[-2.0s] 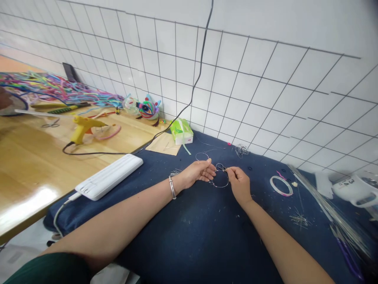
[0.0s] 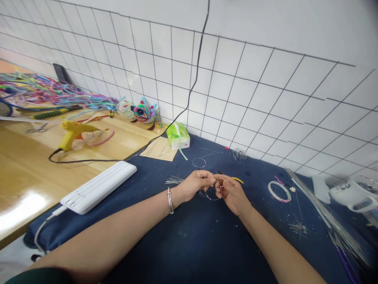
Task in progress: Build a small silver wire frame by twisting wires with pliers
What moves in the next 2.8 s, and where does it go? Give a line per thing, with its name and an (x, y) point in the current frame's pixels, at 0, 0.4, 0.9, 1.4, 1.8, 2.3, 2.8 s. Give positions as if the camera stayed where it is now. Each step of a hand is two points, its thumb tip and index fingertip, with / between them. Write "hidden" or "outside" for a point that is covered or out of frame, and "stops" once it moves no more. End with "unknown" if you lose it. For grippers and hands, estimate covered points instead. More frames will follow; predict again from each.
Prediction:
right hand: (225, 181)/(216, 177) (223, 185)/(218, 180) (221, 186)/(219, 181) (221, 186)/(220, 182) (222, 182)/(222, 185) stops

